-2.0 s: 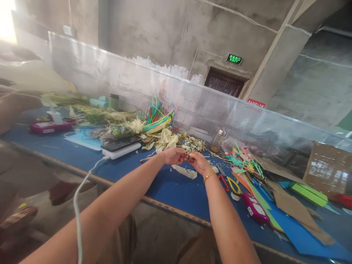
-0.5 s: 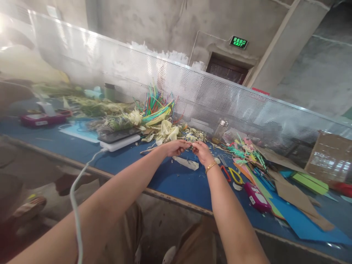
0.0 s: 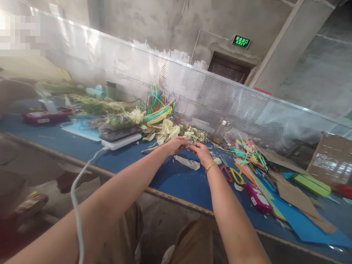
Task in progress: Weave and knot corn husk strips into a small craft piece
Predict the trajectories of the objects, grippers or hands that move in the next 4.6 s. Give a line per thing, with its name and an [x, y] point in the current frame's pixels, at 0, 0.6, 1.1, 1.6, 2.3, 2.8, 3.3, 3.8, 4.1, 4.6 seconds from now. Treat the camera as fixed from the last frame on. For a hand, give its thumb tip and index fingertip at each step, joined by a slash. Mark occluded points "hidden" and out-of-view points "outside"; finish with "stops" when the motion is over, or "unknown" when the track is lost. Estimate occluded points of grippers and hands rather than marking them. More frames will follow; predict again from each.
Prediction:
left hand: [192, 143]/[188, 143] [191, 146]/[189, 143] [191, 148]/[190, 145] [192, 149]/[189, 145] [190, 148]/[189, 145] [189, 150]/[188, 146] [189, 149]/[188, 145] [190, 150]/[188, 146] [191, 148]/[189, 145] [190, 145]/[187, 144]

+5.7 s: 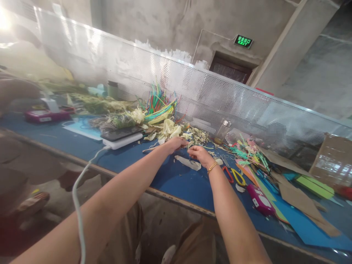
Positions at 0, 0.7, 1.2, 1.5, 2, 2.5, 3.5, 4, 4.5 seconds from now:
left hand: [191, 143]/[184, 145] [193, 144]/[188, 145] [194, 145]/[189, 146] [194, 146]/[189, 147] [193, 146]/[187, 147] [194, 146]/[187, 147] [194, 142]/[189, 143] stops
right hand: [187, 152]/[189, 153] [190, 147]/[192, 149] [190, 146]/[192, 149] [190, 146]/[191, 149] [191, 145]/[193, 148] [195, 143]/[197, 146] [187, 149]/[188, 151] [192, 143]/[193, 148] [196, 142]/[195, 143]

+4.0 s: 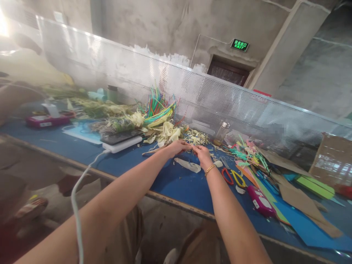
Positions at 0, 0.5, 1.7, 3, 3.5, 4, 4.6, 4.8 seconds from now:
left hand: [195, 149]/[190, 148] [193, 144]/[188, 147] [194, 147]/[191, 148] [191, 140]/[187, 143] [191, 141]/[185, 144] [191, 141]/[187, 146] [194, 154]/[190, 157] [193, 148]/[190, 148]
right hand: [191, 146]/[192, 150] [195, 144]/[194, 146] [191, 147]/[192, 149] [188, 150]/[188, 153] [186, 151]/[186, 153] [200, 145]/[200, 147] [200, 147]/[199, 148] [195, 148]/[194, 150]

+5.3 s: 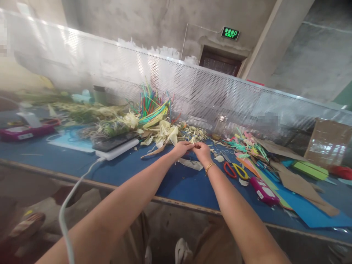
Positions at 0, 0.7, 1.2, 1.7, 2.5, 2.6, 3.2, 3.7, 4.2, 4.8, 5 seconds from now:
scissors with red and yellow handles: [232, 166] [232, 166] [232, 166] [232, 166] [232, 166] [232, 166] [232, 166] [232, 166] [231, 165] [236, 160] [239, 156]
left hand: [195, 145]/[195, 148] [195, 145]/[196, 148] [193, 143]/[192, 146] [191, 136]/[191, 136] [194, 142]/[192, 141] [194, 142]/[191, 141] [193, 140]/[189, 141] [192, 138]/[190, 138] [192, 138]/[189, 140] [193, 140]/[189, 141] [193, 142]/[190, 142]
right hand: [190, 147]/[191, 149] [191, 143]/[190, 143] [195, 141]/[195, 142] [192, 143]/[194, 144] [192, 145]/[196, 146] [191, 145]/[196, 146] [188, 144]/[192, 144] [233, 170]/[235, 165] [236, 172]/[236, 165] [235, 164]/[235, 162] [233, 160]/[233, 155]

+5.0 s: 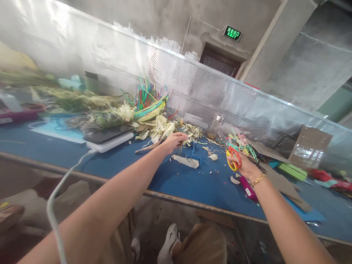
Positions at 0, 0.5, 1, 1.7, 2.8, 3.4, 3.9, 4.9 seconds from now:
scissors with red and yellow handles: [232, 155] [210, 156] [208, 158] [207, 160] [225, 165] stops
left hand: [190, 139]/[186, 139] [190, 141]/[188, 141] [191, 142]/[190, 142] [191, 144]/[188, 142] [187, 136]/[184, 135] [192, 143]/[188, 144] [182, 131]/[179, 133] [187, 136]/[184, 138]
right hand: [227, 159]/[226, 155] [206, 160]/[204, 153] [205, 161]/[203, 154] [205, 163]/[204, 155] [183, 148]/[183, 150] [188, 146]/[187, 149] [191, 145]/[190, 148] [204, 144]/[208, 145]

